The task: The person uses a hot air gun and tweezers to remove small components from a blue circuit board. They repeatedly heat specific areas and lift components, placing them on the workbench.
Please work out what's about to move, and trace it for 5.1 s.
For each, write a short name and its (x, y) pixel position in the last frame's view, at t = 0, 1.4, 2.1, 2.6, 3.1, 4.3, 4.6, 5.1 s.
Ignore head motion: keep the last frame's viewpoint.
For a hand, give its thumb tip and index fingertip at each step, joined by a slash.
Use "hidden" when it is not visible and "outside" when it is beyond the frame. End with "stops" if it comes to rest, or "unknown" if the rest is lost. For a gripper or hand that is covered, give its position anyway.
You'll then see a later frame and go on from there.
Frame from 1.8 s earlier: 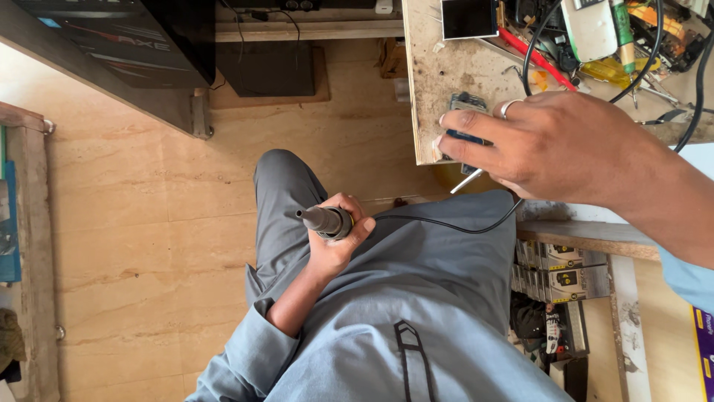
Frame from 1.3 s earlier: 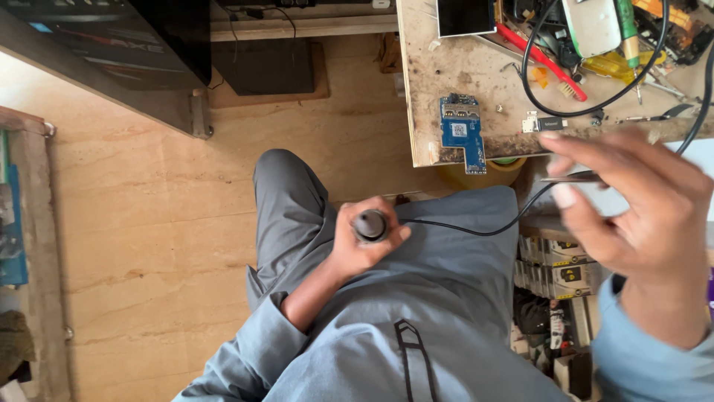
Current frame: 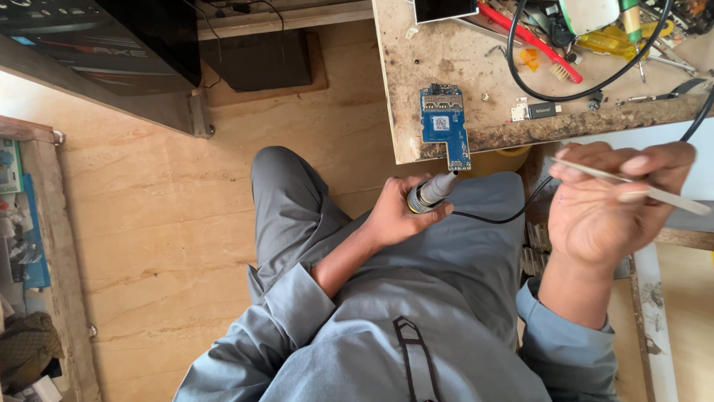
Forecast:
metal tweezers: (630, 184) (564, 164) stops
right hand: (633, 194)/(614, 178) (542, 170)/(542, 156) (536, 173)/(538, 156) (534, 175)/(536, 157) (538, 175)/(540, 155) stops

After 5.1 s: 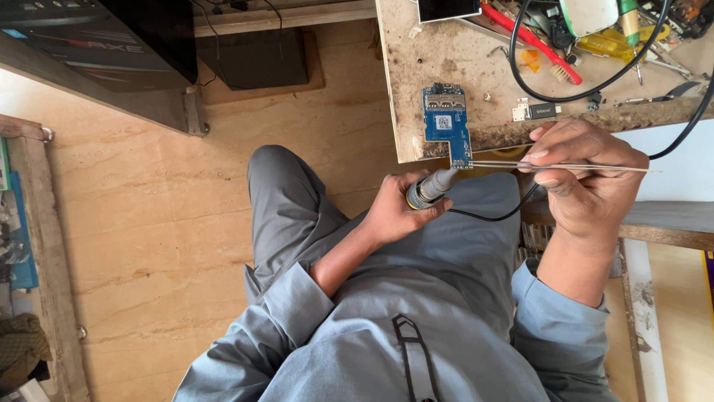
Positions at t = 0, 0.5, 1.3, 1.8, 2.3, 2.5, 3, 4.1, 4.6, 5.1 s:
metal tweezers: (563, 166) (565, 165) (562, 166) (564, 164) (571, 165) (575, 161) (618, 140) (612, 148) (627, 108) (571, 47)
right hand: (542, 178)/(545, 159) (543, 179)/(544, 155) (542, 176)/(543, 155) (543, 177)/(543, 155) (541, 177)/(542, 162) (551, 174)/(553, 153) (600, 153)/(599, 144) (611, 149)/(615, 138) (625, 85)/(592, 110) (571, 66)/(560, 46)

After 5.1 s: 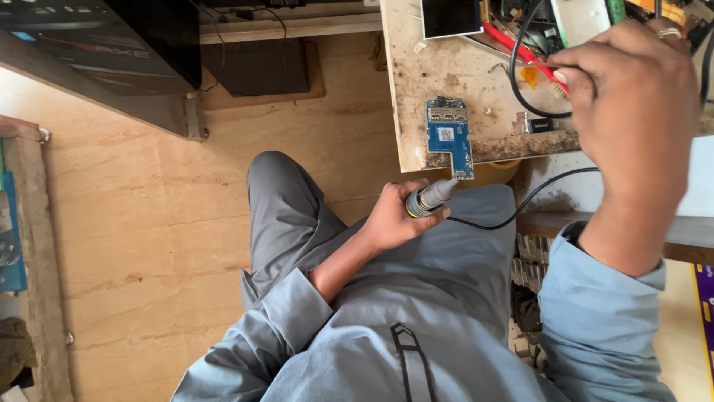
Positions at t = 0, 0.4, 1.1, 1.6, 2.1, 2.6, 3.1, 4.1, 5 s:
metal tweezers: (569, 67) (574, 71) (583, 79) stops
metal tweezers: (496, 54) (506, 54) (604, 36) (646, 46) (576, 167) (563, 170) (564, 170) (567, 165) (587, 150)
tiny metal connector: (463, 174) (463, 174) (463, 174) (463, 174) (463, 174) (463, 174) (463, 174) (463, 174) (477, 162)
right hand: (568, 84)/(557, 64) (530, 63)/(527, 53) (628, 47)/(632, 29) (668, 49)/(661, 48) (555, 180)/(551, 161) (542, 183)/(541, 163) (542, 179)/(538, 165) (540, 176)/(536, 163) (562, 159)/(556, 151)

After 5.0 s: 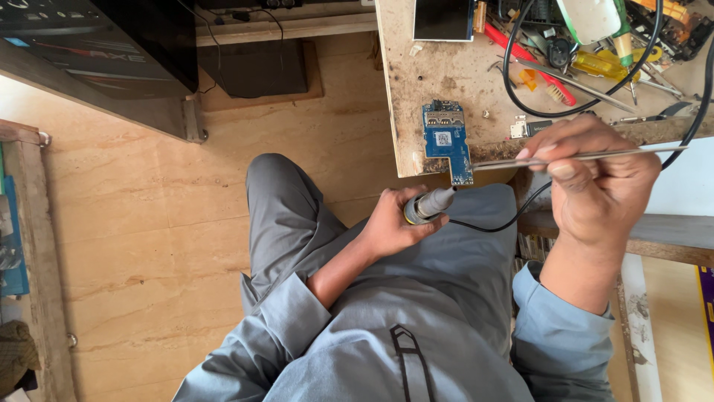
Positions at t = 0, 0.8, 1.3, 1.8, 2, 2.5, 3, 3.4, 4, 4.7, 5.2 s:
hot air gun: (426, 205) (380, 222) (378, 222) (375, 224) (375, 224) (373, 224) (371, 225) (372, 224) (369, 224) (365, 222) (364, 221)
blue circuit board: (446, 140) (446, 140) (446, 140) (446, 140) (446, 140) (446, 140) (446, 140) (446, 140) (448, 141) (432, 137) (433, 138)
metal tweezers: (578, 157) (594, 121) (593, 127) (571, 213) (566, 220) (571, 211) (557, 203) (562, 204) (560, 135) (541, 126) (593, 160)
tiny metal connector: (471, 168) (494, 102) (493, 108) stops
left hand: (443, 222)/(438, 203) (414, 231)/(397, 231) (412, 231)/(395, 231) (410, 232)/(393, 232) (409, 231)/(393, 232) (408, 231)/(393, 231) (408, 231)/(392, 230) (407, 231)/(391, 230) (404, 230)/(389, 230) (403, 228)/(383, 227) (400, 227)/(381, 227)
right hand: (555, 165)/(549, 157) (560, 112)/(564, 106) (569, 122)/(567, 114) (552, 215)/(549, 200) (546, 221)/(544, 208) (571, 213)/(550, 209) (561, 206)/(540, 198) (565, 200)/(543, 198) (546, 117)/(545, 124) (530, 111)/(525, 119) (646, 165)/(597, 168)

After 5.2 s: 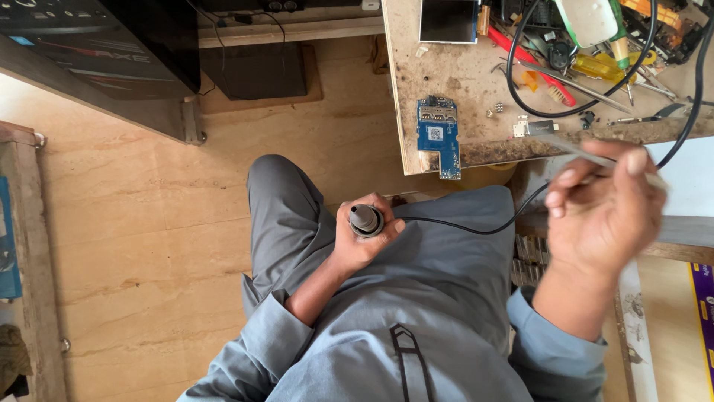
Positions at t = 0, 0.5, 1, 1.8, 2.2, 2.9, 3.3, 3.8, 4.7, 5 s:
blue circuit board: (438, 135) (438, 135) (438, 135) (436, 132) (469, 129) (476, 111) (484, 122) (465, 134) (453, 133) (453, 133)
metal tweezers: (591, 157) (598, 138) (525, 133) (515, 131) (547, 133) (536, 84) (526, 72) (481, 68) (547, 104) (534, 193)
right hand: (643, 162)/(595, 165) (580, 152)/(596, 117) (528, 142)/(525, 119) (510, 134)/(516, 117) (545, 134)/(555, 121) (559, 77)/(556, 71) (547, 60)/(534, 60) (486, 69)/(476, 66) (543, 117)/(550, 92) (533, 207)/(523, 192)

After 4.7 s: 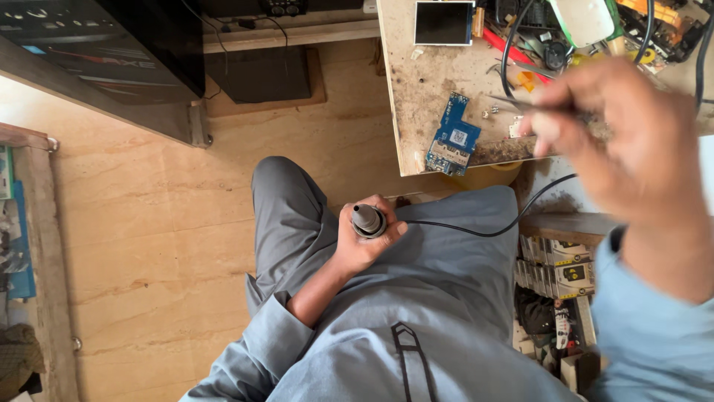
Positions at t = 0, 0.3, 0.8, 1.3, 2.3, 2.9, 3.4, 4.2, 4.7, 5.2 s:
hot air gun: (367, 220) (374, 220) (376, 224) (375, 223) (388, 220) (393, 221) (396, 222) (413, 220) (431, 202) (426, 198)
metal tweezers: (547, 108) (535, 195) (445, 249) (448, 241) (458, 238) (459, 236) (457, 239) (474, 263) (494, 248) (483, 248)
left hand: (404, 227)/(386, 226) (408, 230)/(392, 229) (410, 231)/(393, 231) (408, 231)/(392, 231) (419, 232)/(403, 230) (422, 234)/(407, 231) (424, 234)/(409, 230) (436, 233)/(423, 225) (447, 216)/(444, 199) (443, 210)/(431, 202)
right hand: (542, 120)/(550, 96) (534, 209)/(524, 195) (450, 252)/(450, 259) (452, 244)/(453, 253) (460, 242)/(463, 249) (462, 239)/(460, 247) (459, 241)/(461, 250) (480, 268)/(474, 268) (494, 259)/(490, 247) (486, 257)/(478, 246)

